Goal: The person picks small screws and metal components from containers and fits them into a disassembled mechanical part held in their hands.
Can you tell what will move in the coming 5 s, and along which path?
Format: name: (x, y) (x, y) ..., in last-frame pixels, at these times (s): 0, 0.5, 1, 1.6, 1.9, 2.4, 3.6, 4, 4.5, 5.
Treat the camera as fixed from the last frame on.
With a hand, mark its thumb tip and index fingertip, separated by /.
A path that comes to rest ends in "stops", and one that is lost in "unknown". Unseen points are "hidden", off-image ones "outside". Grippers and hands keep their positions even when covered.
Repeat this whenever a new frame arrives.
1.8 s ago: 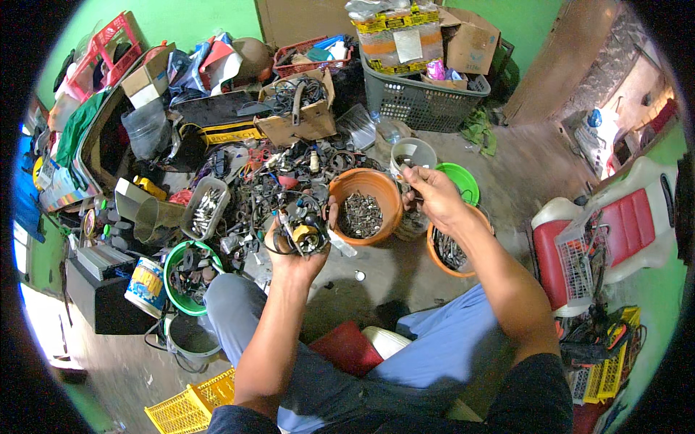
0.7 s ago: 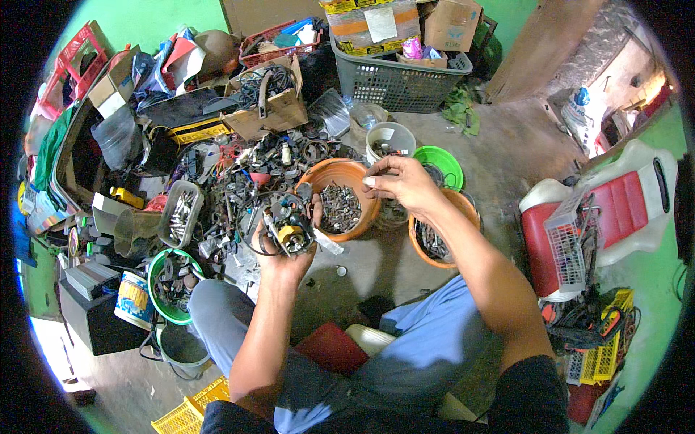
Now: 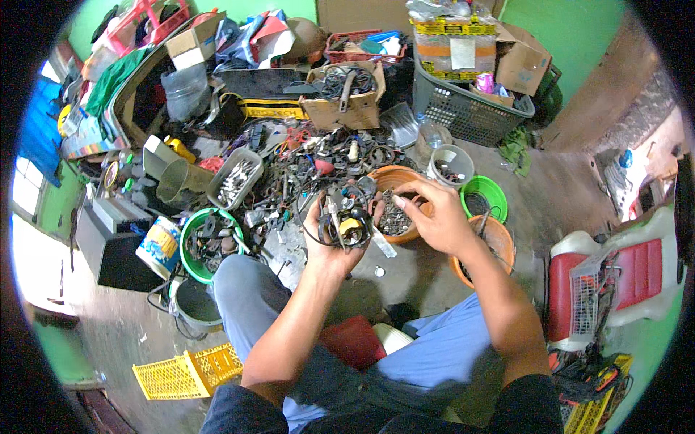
handful of scrap parts and wires: (343, 219) (333, 230) (360, 236) (355, 224) (364, 216) (404, 210) (369, 214) (342, 225) stops
thin metal rod: hidden (326, 231) (356, 233) (424, 147) (464, 150) (461, 173) hidden hidden hidden hidden
left hand: (323, 192)/(354, 181) (309, 208)/(334, 201) (342, 211)/(366, 206) (335, 201)/(365, 192) (347, 190)/(377, 180) (389, 186)/(412, 178) (349, 188)/(382, 180) (318, 199)/(350, 192) (324, 196)/(355, 189) (324, 195)/(360, 186)
right hand: (401, 202)/(401, 194) (355, 228)/(350, 213) (352, 219)/(356, 215) (449, 150)/(449, 143) (472, 145)/(472, 140) (463, 171)/(468, 171) (416, 184)/(409, 173) (375, 213)/(371, 201) (378, 204)/(382, 199) (386, 185)/(389, 187)

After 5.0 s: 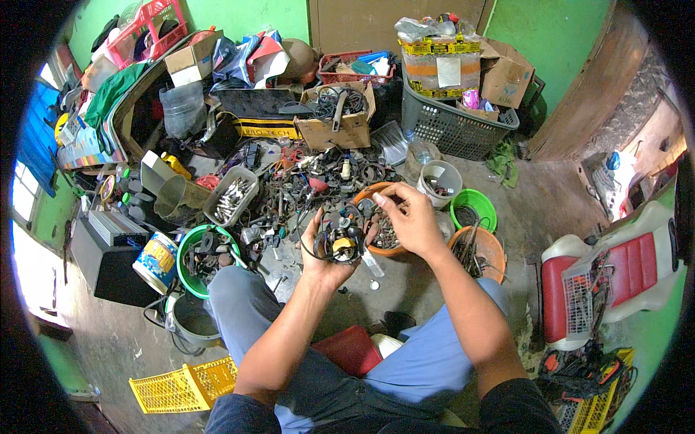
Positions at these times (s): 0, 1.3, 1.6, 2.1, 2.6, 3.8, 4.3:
right hand: (378, 199)/(381, 200) (425, 179)/(413, 173) (424, 183)/(410, 171) (410, 192)/(412, 186) (379, 212)/(377, 203) (395, 188)/(401, 181) (399, 184)/(404, 180)

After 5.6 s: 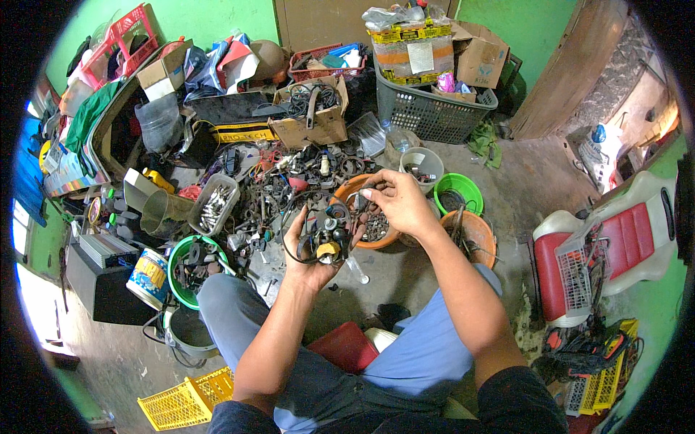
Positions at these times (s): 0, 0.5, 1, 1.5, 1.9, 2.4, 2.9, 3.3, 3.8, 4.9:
handful of scrap parts and wires: (327, 237) (327, 236) (327, 235) (323, 233) (320, 233) (318, 230) (317, 230) (317, 230) (338, 233) (380, 231)
thin dark metal pin: hidden hidden hidden hidden (374, 186) (392, 177) (394, 174) (397, 170) (453, 198) (462, 213)
left hand: (305, 205)/(343, 199) (304, 205)/(342, 199) (303, 206)/(341, 199) (300, 205)/(335, 197) (297, 206)/(330, 195) (292, 205)/(328, 195) (290, 204)/(328, 194) (291, 204)/(329, 193) (319, 206)/(350, 197) (366, 203)/(382, 199)
right hand: (364, 194)/(366, 189) (360, 195)/(363, 185) (360, 205)/(358, 194) (371, 202)/(363, 191) (378, 174)/(379, 174) (387, 165)/(390, 163) (392, 166)/(394, 158) (396, 163)/(399, 157) (456, 187)/(458, 187) (466, 208)/(469, 207)

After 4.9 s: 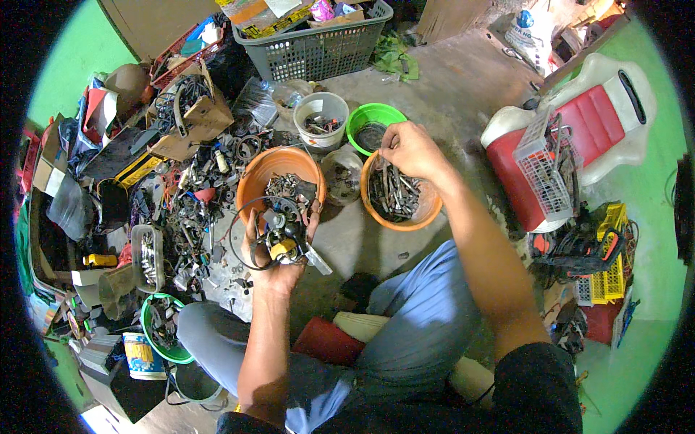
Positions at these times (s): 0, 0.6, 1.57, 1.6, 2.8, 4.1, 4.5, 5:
handful of scrap parts and wires: (282, 233) (275, 235) (237, 260) (236, 260) (248, 259) (249, 256) (245, 258) (241, 259)
small silver nut: hidden hidden hidden hidden hidden (245, 222) (251, 201) (273, 171)
left hand: (249, 213)/(270, 192) (242, 218)/(270, 196) (207, 252)/(223, 230) (206, 252)/(222, 229) (220, 238)/(235, 226) (223, 238)/(242, 221) (218, 238)/(238, 220) (209, 240)/(235, 218)
right hand: (384, 152)/(388, 148) (334, 148)/(342, 142) (246, 285)/(242, 272) (247, 287)/(245, 273) (252, 255)/(235, 243) (249, 228)/(237, 210) (254, 206)/(252, 195) (273, 168)/(276, 166)

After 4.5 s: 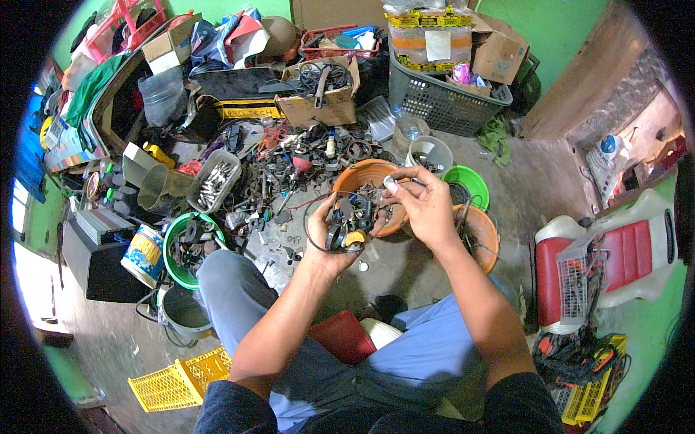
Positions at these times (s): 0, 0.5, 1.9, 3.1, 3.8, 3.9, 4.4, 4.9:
right hand: (391, 186)/(391, 178) (402, 171)/(403, 171) (373, 231)/(358, 229) (365, 235)/(365, 224) (357, 231)/(357, 223) (356, 232)/(355, 224) (360, 223)/(364, 214) (404, 175)/(408, 169)

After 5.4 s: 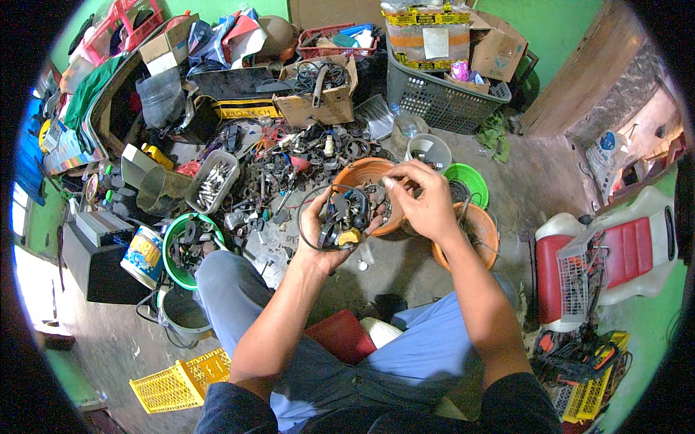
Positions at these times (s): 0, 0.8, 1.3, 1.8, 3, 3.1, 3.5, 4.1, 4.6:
handful of scrap parts and wires: (345, 219) (347, 224) (352, 228) (357, 228) (355, 220) (351, 220) stops
small silver screw: hidden hidden hidden hidden (379, 186) (384, 180) (403, 168) hidden hidden
left hand: (330, 187)/(362, 186) (333, 195)/(352, 193) (342, 200)/(363, 197) (345, 200)/(366, 196) (338, 196)/(361, 190) (335, 196)/(358, 190) (333, 192)/(362, 186) (328, 193)/(352, 186) (330, 197)/(353, 190)
right hand: (389, 185)/(389, 177) (365, 220)/(367, 214) (369, 224)/(372, 219) (373, 222)/(375, 218) (386, 192)/(386, 181) (389, 187)/(390, 177) (406, 174)/(410, 167) (379, 213)/(373, 194) (379, 216)/(381, 202)

